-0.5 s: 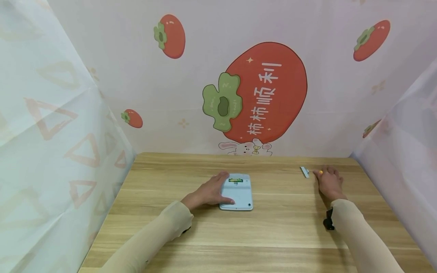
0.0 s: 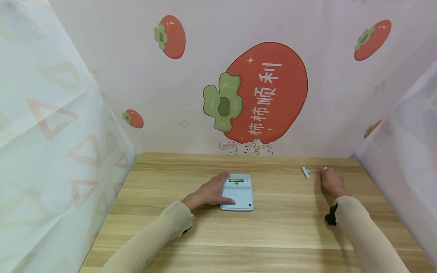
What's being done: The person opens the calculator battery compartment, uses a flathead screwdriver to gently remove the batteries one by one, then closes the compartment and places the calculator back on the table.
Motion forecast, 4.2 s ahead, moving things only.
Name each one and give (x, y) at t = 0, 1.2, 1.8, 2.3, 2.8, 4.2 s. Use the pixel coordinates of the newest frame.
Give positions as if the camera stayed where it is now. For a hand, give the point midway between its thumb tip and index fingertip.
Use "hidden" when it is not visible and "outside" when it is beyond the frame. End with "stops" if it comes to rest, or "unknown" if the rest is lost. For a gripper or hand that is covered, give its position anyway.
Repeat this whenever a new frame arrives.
yellow-handled screwdriver: (324, 169) (324, 162) (312, 168) (307, 169) (300, 168) (281, 171)
right hand: (322, 173) (315, 153) (311, 150) (310, 150) (307, 154) (292, 155)

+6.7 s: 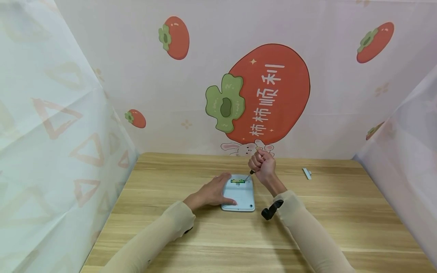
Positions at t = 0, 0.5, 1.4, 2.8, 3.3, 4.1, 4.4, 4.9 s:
right hand: (258, 156) (254, 155) (244, 157) (261, 158) (266, 159) (269, 161) stops

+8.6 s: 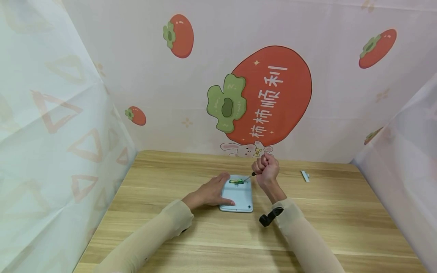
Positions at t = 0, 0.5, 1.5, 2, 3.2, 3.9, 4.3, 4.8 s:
yellow-handled screwdriver: (255, 173) (261, 172) (279, 175) (292, 176) (322, 186) hidden hidden hidden
right hand: (264, 159) (265, 158) (278, 156) (291, 157) (321, 164) (336, 171) (341, 176) (343, 180)

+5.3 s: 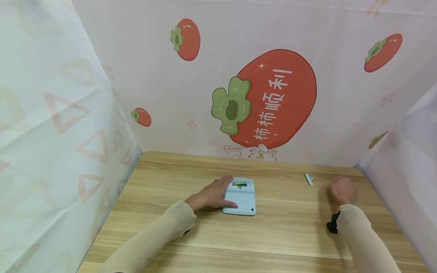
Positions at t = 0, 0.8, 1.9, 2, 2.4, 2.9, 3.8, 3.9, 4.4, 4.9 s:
right hand: (337, 185) (331, 186) (330, 185) (331, 185) (333, 183) (332, 182) (328, 176) (327, 176) (326, 170) (315, 165)

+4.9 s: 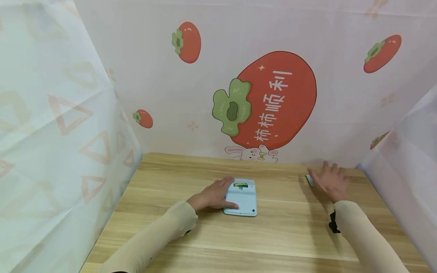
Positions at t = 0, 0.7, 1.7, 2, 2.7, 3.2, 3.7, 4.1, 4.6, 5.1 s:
right hand: (316, 166) (301, 165) (266, 170) (258, 175) (243, 181) (239, 184) (236, 186) stops

